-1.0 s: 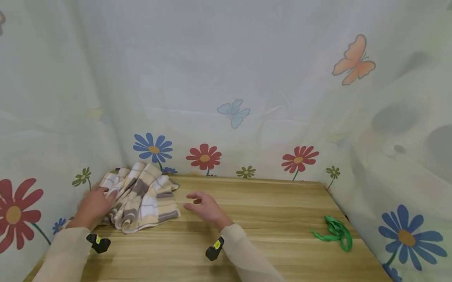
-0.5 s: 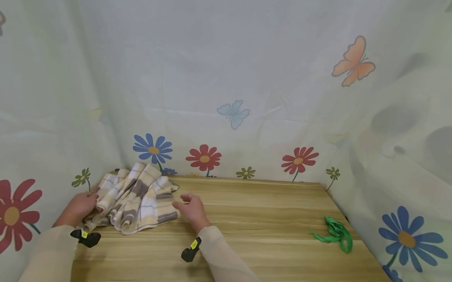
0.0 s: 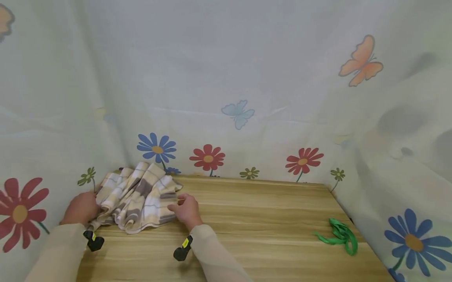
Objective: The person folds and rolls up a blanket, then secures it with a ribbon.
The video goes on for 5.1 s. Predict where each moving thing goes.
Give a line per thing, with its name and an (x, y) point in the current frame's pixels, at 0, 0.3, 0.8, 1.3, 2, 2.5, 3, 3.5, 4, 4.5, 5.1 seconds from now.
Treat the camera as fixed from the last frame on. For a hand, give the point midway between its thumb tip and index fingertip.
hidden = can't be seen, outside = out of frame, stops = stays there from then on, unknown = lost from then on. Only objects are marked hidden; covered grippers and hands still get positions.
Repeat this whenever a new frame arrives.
beige plaid blanket: (139, 199) (138, 198) (138, 198) (144, 199) (165, 204) (181, 211) (193, 217) (205, 222) (208, 224) stops
left hand: (95, 204) (94, 202) (95, 206) (95, 206) (102, 202) (100, 206) (96, 209) (92, 212) (90, 215) unknown
right hand: (171, 199) (171, 203) (172, 208) (188, 210) (238, 221) (270, 230) (295, 233) (311, 233) (319, 235) (322, 238) (324, 240)

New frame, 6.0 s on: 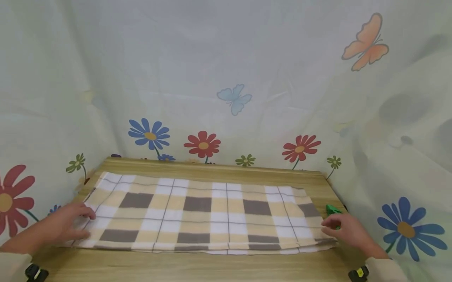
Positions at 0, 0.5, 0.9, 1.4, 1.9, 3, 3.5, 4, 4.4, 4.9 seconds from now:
beige plaid blanket: (206, 215) (206, 215) (206, 215) (206, 216) (205, 215) (203, 213) (202, 206) (207, 199) (208, 204) (208, 204)
left hand: (91, 225) (86, 233) (83, 234) (81, 228) (80, 228) (78, 178) (86, 161) (101, 140) (112, 147) (115, 152)
right hand: (315, 226) (314, 240) (316, 239) (316, 241) (315, 239) (317, 193) (312, 176) (307, 159) (299, 162) (297, 165)

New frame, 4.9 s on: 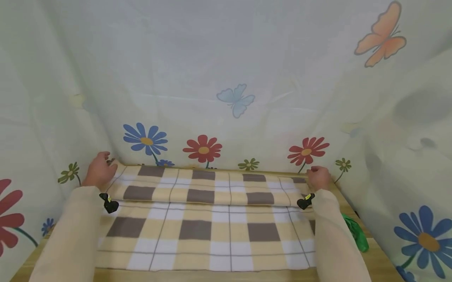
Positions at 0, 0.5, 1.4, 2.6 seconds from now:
left hand: (110, 158) (113, 187) (84, 252) (72, 237)
right hand: (304, 168) (306, 184) (325, 257) (328, 240)

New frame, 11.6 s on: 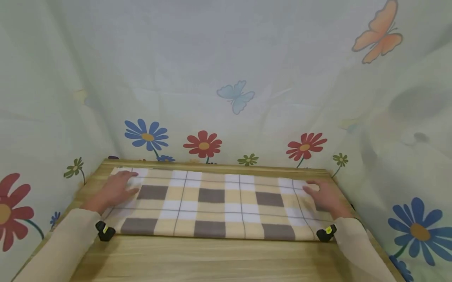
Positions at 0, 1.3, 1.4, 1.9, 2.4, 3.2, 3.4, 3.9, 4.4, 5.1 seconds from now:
beige plaid blanket: (213, 204) (208, 203) (208, 203) (208, 204) (206, 201) stops
green ribbon: (351, 227) (351, 227) (351, 227) (351, 227) (351, 227) (351, 227) (351, 227) (351, 227) (336, 228) (343, 206)
left hand: (136, 181) (143, 203) (142, 203) (138, 200) (137, 197) (133, 197) stops
right hand: (298, 185) (262, 216) (261, 217) (269, 214) (268, 208) (271, 210) (277, 214) (281, 222) (325, 212) (343, 195)

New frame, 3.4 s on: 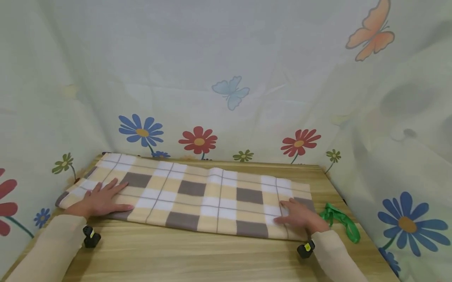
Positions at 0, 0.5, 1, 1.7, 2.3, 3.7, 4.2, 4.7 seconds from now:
beige plaid blanket: (198, 197) (199, 198) (199, 198) (199, 198) (199, 198) (200, 213) (204, 219) (207, 221)
green ribbon: (340, 219) (340, 219) (328, 222) (335, 200) (323, 199) (331, 199) stops
left hand: (126, 193) (127, 192) (127, 194) (128, 194) (127, 194) (125, 197) (130, 204) (126, 204)
right hand: (272, 209) (276, 217) (318, 207) (336, 190) (321, 190) (285, 243) (294, 249) (301, 254)

